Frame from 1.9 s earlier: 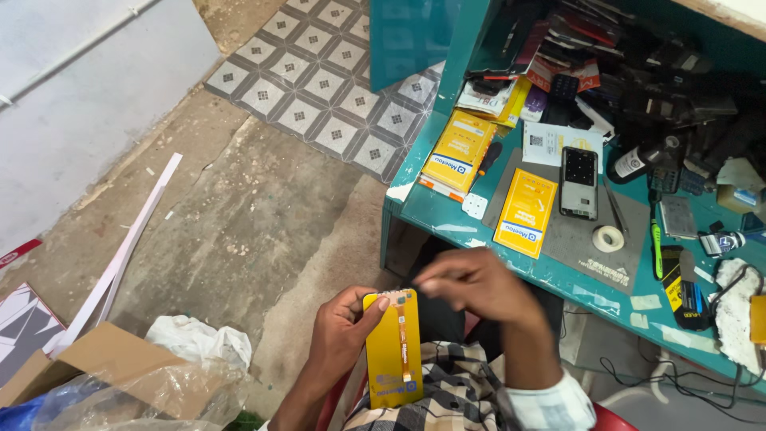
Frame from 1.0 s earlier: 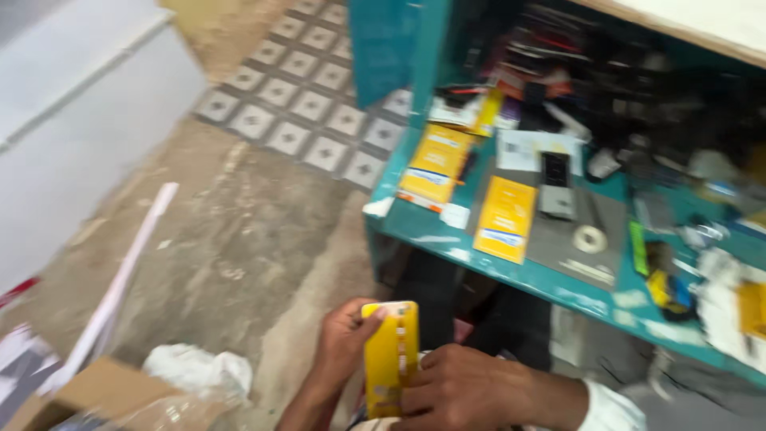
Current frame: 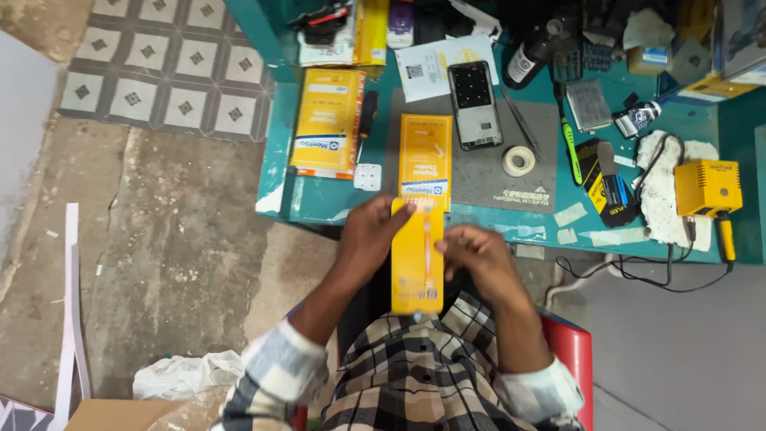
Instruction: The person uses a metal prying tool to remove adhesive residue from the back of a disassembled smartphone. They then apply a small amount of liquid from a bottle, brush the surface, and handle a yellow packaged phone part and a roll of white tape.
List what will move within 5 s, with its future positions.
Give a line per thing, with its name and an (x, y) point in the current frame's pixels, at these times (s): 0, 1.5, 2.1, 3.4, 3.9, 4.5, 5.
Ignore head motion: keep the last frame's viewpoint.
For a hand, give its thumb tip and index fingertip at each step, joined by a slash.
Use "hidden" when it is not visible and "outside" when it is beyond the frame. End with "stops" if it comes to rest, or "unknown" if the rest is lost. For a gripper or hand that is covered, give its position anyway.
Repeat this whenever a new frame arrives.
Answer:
yellow packaged phone part with flex cable: (418, 256) (440, 194) (441, 191) (449, 182) stops
roll of white tape: (518, 160) (536, 172) (535, 179) (388, 214) (332, 241) (287, 282) (162, 258)
left hand: (411, 208)/(410, 209) (441, 160)/(417, 134) (440, 159)/(428, 144) (393, 236)/(390, 200) (357, 259)/(329, 226) (335, 291)/(283, 275) (241, 257)/(173, 242)
right hand: (442, 244)/(436, 243) (517, 197)/(532, 190) (516, 209)/(528, 196) (402, 244)/(398, 224) (365, 256)/(368, 234) (338, 281)/(335, 270) (246, 243)/(253, 234)

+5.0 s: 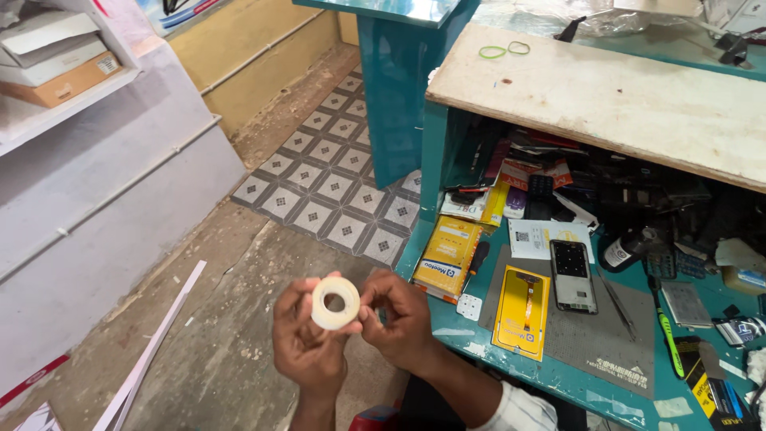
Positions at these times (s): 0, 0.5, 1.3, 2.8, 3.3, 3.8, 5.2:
roll of white tape: (335, 303) (322, 289) (316, 285) (315, 290) (380, 279) (366, 277) (392, 337)
left hand: (351, 319)/(311, 294) (312, 280)/(303, 269) (311, 277)/(299, 265) (302, 291)/(324, 284) (377, 274)/(374, 266) (361, 276)/(367, 269) (386, 335)/(384, 310)
right hand: (357, 308)/(364, 302) (345, 291)/(351, 287) (377, 282)/(374, 286) (401, 309)/(390, 288) (418, 305)/(396, 289) (424, 319)/(411, 302) (413, 331)/(419, 326)

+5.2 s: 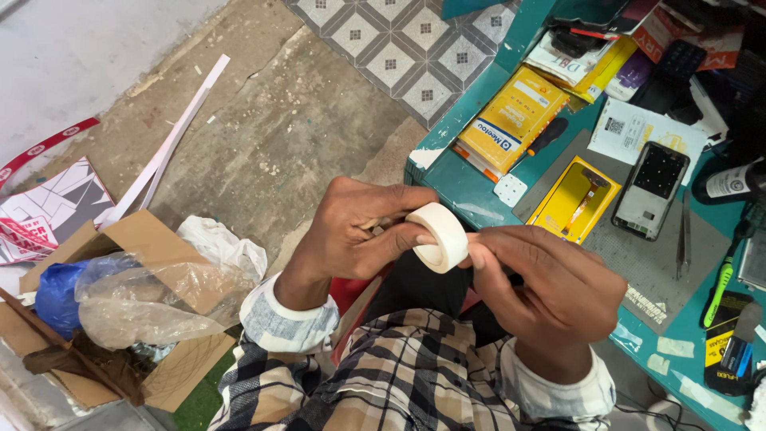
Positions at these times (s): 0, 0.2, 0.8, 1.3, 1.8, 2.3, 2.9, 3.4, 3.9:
roll of white tape: (437, 237) (439, 236) (444, 243) (447, 252) (449, 278) (456, 293) hidden hidden (543, 282)
left hand: (429, 231)/(435, 200) (432, 234)/(435, 202) (436, 240)/(444, 207) (436, 247)/(461, 214) (444, 279)/(469, 255) (445, 290)/(475, 271) (493, 237)/(523, 226) (529, 266)/(571, 267) (523, 307)/(555, 306)
right hand: (468, 238)/(479, 234) (465, 250)/(484, 235) (469, 252)/(493, 252) (478, 240)/(502, 243) (477, 238)/(501, 238) (489, 218)/(515, 220) (550, 267)/(548, 246) (534, 268)/(515, 243) (528, 300)/(512, 295)

